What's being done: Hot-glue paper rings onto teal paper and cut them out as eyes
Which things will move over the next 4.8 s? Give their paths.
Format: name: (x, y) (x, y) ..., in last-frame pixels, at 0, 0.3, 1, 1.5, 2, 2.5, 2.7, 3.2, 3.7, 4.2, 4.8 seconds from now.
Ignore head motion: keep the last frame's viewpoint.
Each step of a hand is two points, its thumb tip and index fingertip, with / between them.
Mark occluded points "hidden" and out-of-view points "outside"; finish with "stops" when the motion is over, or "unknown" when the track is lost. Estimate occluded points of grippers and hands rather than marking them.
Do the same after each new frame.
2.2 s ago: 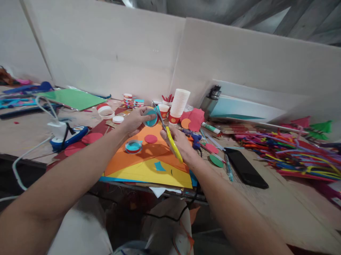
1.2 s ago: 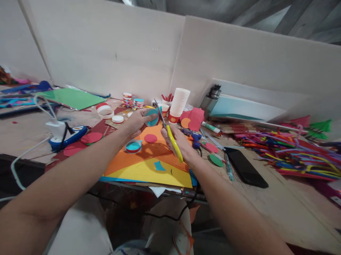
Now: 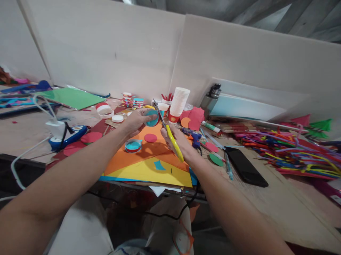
left hand: (159, 120)/(160, 115) (158, 120)/(158, 114) (157, 111)/(155, 111) (159, 115)/(158, 115) (157, 116)/(157, 115) (158, 117)/(156, 116) (157, 117)/(154, 115) (158, 121)/(156, 118) (157, 117)/(154, 115) (158, 120)/(157, 118) (160, 117)/(157, 116)

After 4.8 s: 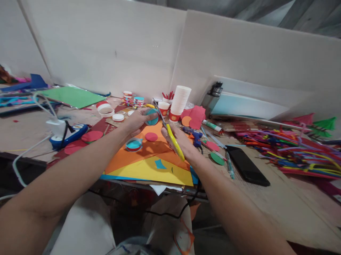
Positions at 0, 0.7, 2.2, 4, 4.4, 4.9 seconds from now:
yellow and orange handled scissors: (169, 132) (169, 134) (171, 131) (174, 141) stops
teal paper disc with ring: (152, 117) (152, 118) (154, 117) (146, 113) stops
black smartphone: (247, 166) (247, 166) (247, 166) hidden (241, 161) (245, 163)
left hand: (160, 116)/(158, 115) (159, 119)/(156, 117) (162, 115)/(159, 116) (154, 112)/(148, 112) stops

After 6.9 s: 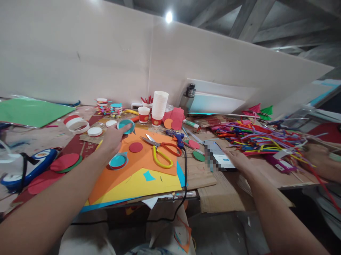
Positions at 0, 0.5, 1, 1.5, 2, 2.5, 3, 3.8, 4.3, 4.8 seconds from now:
yellow and orange handled scissors: (159, 148) (159, 148) (159, 148) (158, 149) (162, 133) (148, 141) (149, 142) (152, 141) stops
teal paper disc with ring: (126, 126) (125, 125) (124, 125) (123, 124) (120, 121) (119, 120) (121, 120) (131, 127) stops
left hand: (133, 125)/(130, 124) (133, 125)/(128, 124) (131, 124)/(128, 123) (130, 121)/(129, 121) (129, 120)/(124, 118) (127, 116)/(122, 117) (129, 117)/(124, 117) (139, 125)/(135, 125) stops
right hand: (222, 149)/(222, 153) (211, 153)/(222, 155) unknown

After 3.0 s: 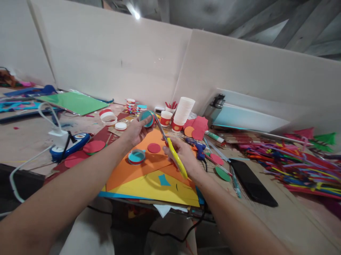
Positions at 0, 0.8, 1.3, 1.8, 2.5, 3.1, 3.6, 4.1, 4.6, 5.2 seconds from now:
teal paper disc with ring: (147, 118) (155, 126) stops
left hand: (154, 117)/(150, 116) (163, 125)/(159, 126) (164, 125)/(160, 125) (164, 126)/(160, 125) (164, 125)/(161, 127) (165, 127)/(160, 127) (166, 130)/(160, 128) stops

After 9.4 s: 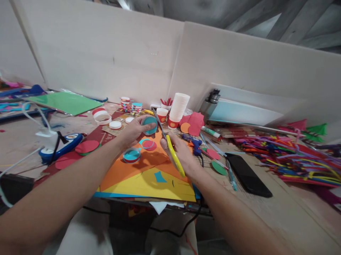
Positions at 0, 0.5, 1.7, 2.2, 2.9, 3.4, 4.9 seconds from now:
yellow and orange handled scissors: (168, 142) (171, 143) (171, 146) (172, 148) (184, 149) stops
teal paper disc with ring: (149, 125) (148, 125) (147, 129) (141, 134) (139, 136) hidden hidden
red paper circle: (149, 145) (149, 145) (149, 145) (149, 145) (149, 145) (158, 131) (158, 132)
left hand: (158, 125)/(154, 125) (157, 122)/(154, 123) (155, 130)/(151, 129) (145, 133)/(142, 131) (135, 133)/(134, 135) (154, 121)/(155, 132) (157, 131)/(157, 131)
right hand: (160, 140)/(166, 146) (159, 141)/(165, 147) (160, 142)/(166, 145) (173, 150)/(174, 146) (147, 149)/(150, 141) (162, 131)/(157, 130) (215, 146)/(216, 148)

